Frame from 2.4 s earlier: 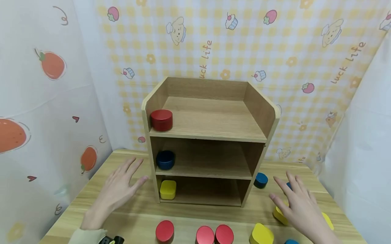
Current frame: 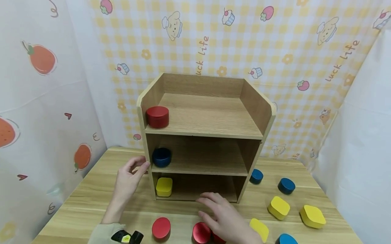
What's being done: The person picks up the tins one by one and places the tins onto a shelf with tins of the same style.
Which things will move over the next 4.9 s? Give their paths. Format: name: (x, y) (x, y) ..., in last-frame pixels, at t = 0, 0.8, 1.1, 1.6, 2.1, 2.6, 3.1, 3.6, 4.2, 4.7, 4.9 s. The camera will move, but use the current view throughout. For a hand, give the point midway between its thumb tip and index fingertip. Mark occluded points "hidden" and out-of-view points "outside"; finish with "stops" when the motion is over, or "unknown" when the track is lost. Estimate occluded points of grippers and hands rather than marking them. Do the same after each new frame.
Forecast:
round red tin: (161, 229) (161, 229) (161, 229) (161, 229) (160, 230) (159, 231) (162, 223) (169, 209) (189, 177) (197, 148) (196, 140)
right hand: (194, 210) (167, 223) (161, 228) (157, 232) (154, 235) (153, 237) (155, 227) (164, 211) (184, 177) (193, 150) (193, 141)

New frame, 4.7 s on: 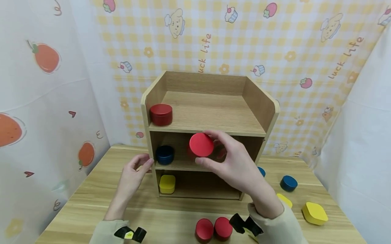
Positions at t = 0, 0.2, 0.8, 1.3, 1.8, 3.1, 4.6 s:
round red tin: (201, 146) (200, 138) (195, 118) (193, 114) stops
right hand: (197, 148) (197, 139) (192, 116) (189, 111) (188, 112) (190, 110) (207, 201)

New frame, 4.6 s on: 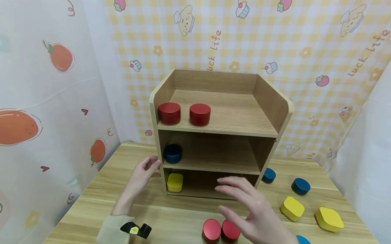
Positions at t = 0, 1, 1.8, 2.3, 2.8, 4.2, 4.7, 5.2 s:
round red tin: (211, 230) (211, 230) (212, 230) (212, 230) (213, 225) (226, 210) (229, 190) (234, 169)
right hand: (215, 203) (207, 227) (207, 231) (208, 234) (209, 230) (226, 211) (230, 193) (233, 171)

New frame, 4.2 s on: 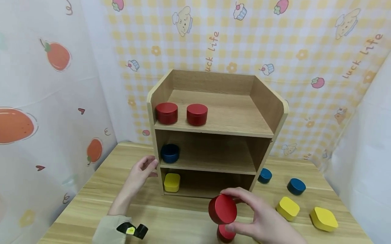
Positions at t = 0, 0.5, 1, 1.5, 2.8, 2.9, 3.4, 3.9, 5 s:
round red tin: (222, 209) (225, 189) (230, 168) (235, 139) (229, 116) stops
right hand: (222, 210) (226, 192) (229, 171) (235, 140) (226, 113) (226, 113) (223, 112) (224, 111) (248, 158)

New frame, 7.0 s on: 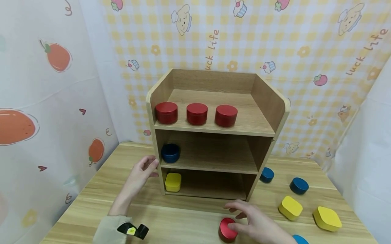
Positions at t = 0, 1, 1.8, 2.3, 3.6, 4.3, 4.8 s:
round red tin: (228, 230) (230, 229) (229, 229) (227, 230) (228, 228) (230, 225) (239, 207)
right hand: (224, 218) (223, 230) (222, 233) (222, 232) (221, 229) (222, 226) (231, 210)

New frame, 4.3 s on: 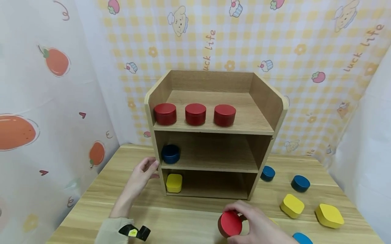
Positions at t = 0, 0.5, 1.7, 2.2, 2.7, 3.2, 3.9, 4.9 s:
round red tin: (230, 224) (238, 206) (254, 173) (260, 141) (257, 123) (254, 119) (256, 117) (257, 116)
right hand: (223, 225) (232, 209) (248, 177) (253, 143) (249, 123) (249, 120) (251, 113) (281, 145)

